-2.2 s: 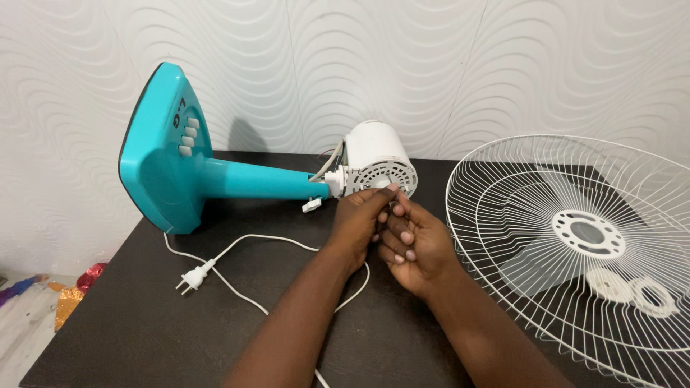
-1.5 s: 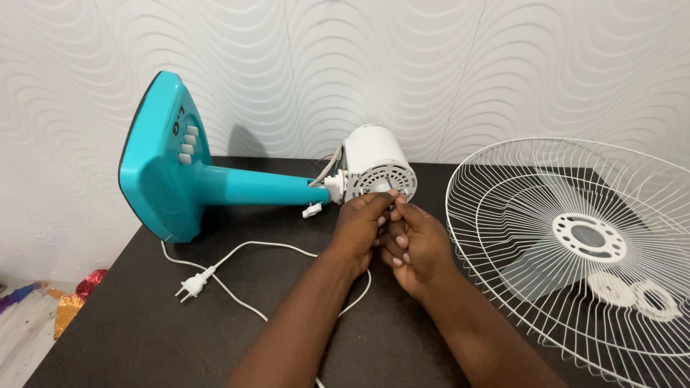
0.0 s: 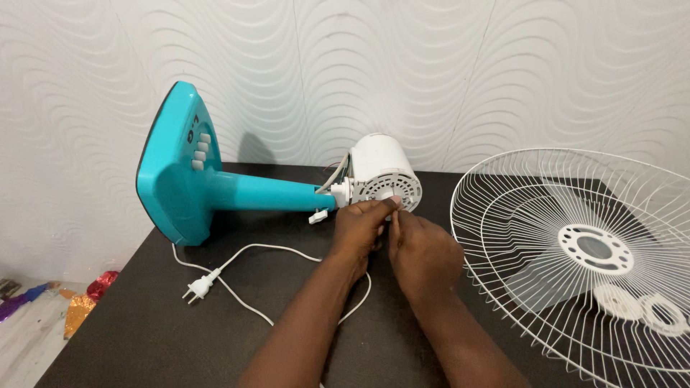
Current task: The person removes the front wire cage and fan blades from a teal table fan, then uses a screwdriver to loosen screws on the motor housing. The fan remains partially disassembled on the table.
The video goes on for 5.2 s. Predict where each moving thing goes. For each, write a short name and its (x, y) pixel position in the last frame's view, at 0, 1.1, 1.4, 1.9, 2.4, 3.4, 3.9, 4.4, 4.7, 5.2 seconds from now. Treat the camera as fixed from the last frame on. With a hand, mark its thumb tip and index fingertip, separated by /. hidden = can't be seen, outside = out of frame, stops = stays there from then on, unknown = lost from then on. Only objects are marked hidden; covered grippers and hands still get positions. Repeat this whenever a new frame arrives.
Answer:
left hand: (395, 200)/(395, 214) (395, 198)/(402, 205) (396, 201)/(401, 210) (397, 199)/(401, 210) (397, 199)/(402, 209) stops

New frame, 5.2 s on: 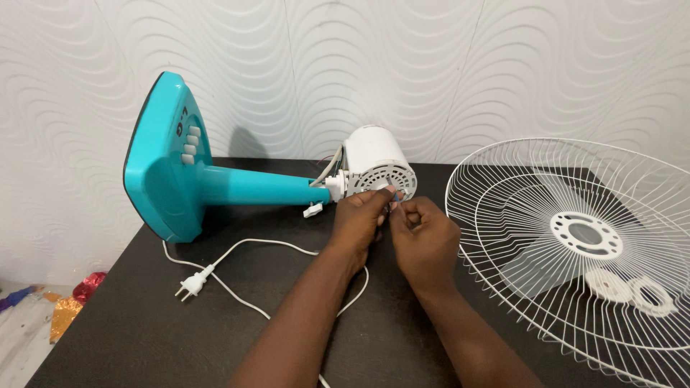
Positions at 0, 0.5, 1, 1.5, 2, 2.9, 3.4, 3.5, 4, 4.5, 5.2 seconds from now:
small blue screwdriver: (399, 202) (393, 201) (395, 202) (398, 205) (397, 204) (372, 210) stops
left hand: (392, 189)/(401, 200) (391, 193)/(400, 199) (390, 193)/(402, 199) (393, 190)/(402, 200) (395, 189)/(405, 199) (368, 198)/(371, 209) (372, 209)/(380, 217) stops
right hand: (395, 205)/(397, 211) (390, 209)/(395, 211) (392, 206)/(396, 209) (392, 207)/(400, 200) (395, 206)/(399, 208) (372, 220)/(381, 231) (369, 223)/(374, 233) (369, 222)/(373, 231) (372, 222)/(374, 231) (372, 222)/(374, 229) (375, 223)/(370, 236)

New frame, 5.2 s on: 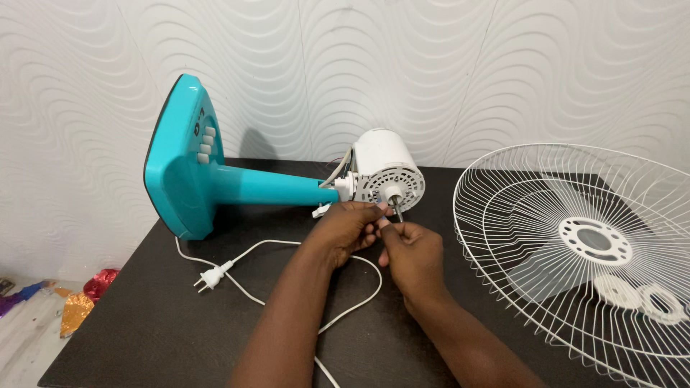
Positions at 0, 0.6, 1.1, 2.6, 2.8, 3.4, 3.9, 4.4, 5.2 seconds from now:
right hand: (383, 225)/(377, 238) (382, 224)/(385, 238) (381, 221)/(387, 234) (380, 227)/(386, 230) (380, 226)/(386, 229) stops

